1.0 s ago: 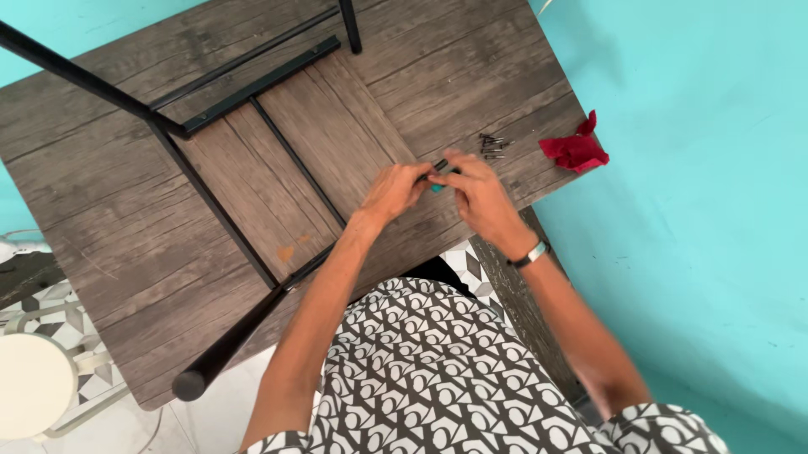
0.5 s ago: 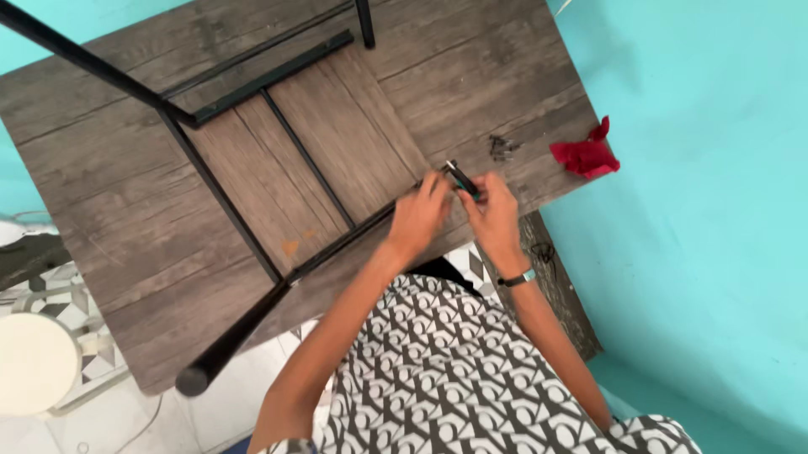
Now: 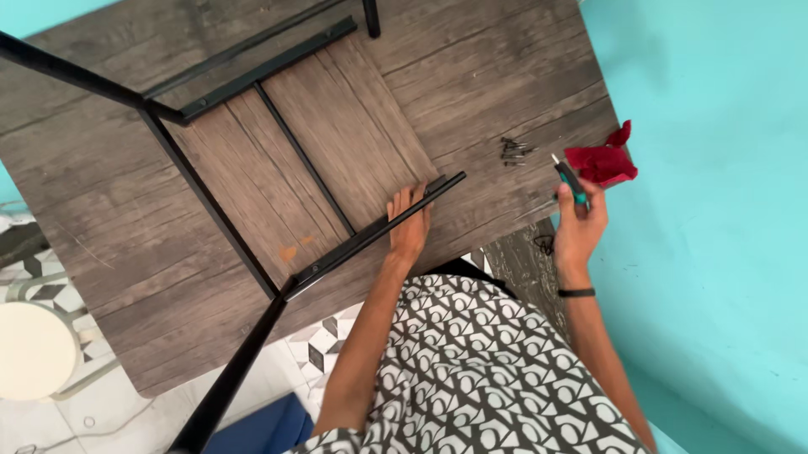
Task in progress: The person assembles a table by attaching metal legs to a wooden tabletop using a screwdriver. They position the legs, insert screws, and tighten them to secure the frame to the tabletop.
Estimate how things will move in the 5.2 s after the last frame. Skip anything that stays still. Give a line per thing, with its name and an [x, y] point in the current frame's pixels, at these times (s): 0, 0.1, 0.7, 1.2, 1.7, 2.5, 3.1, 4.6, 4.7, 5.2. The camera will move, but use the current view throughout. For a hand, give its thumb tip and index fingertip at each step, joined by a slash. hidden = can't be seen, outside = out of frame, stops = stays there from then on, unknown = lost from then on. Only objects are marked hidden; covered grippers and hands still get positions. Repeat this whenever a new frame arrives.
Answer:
black and teal screwdriver: [571, 182] [557, 174] [472, 197] [475, 197] [473, 190] [465, 189] [470, 192] [486, 192] [486, 191] [483, 202]
left hand: [428, 204]/[423, 182] [424, 201]/[428, 184] [433, 196]/[429, 190] [430, 199]/[434, 191] [431, 200]/[431, 188] [427, 208]/[433, 194] [429, 207]/[436, 192] [436, 199]/[432, 190] [436, 198]/[433, 189] [435, 189]/[428, 188]
right hand: [564, 189]/[573, 185] [551, 180]/[561, 177] [467, 203]/[477, 194] [469, 202]/[479, 200] [462, 196]/[472, 192] [450, 195]/[453, 189] [455, 196]/[458, 192] [477, 199]/[481, 190] [478, 199]/[481, 191] [467, 204]/[482, 206]

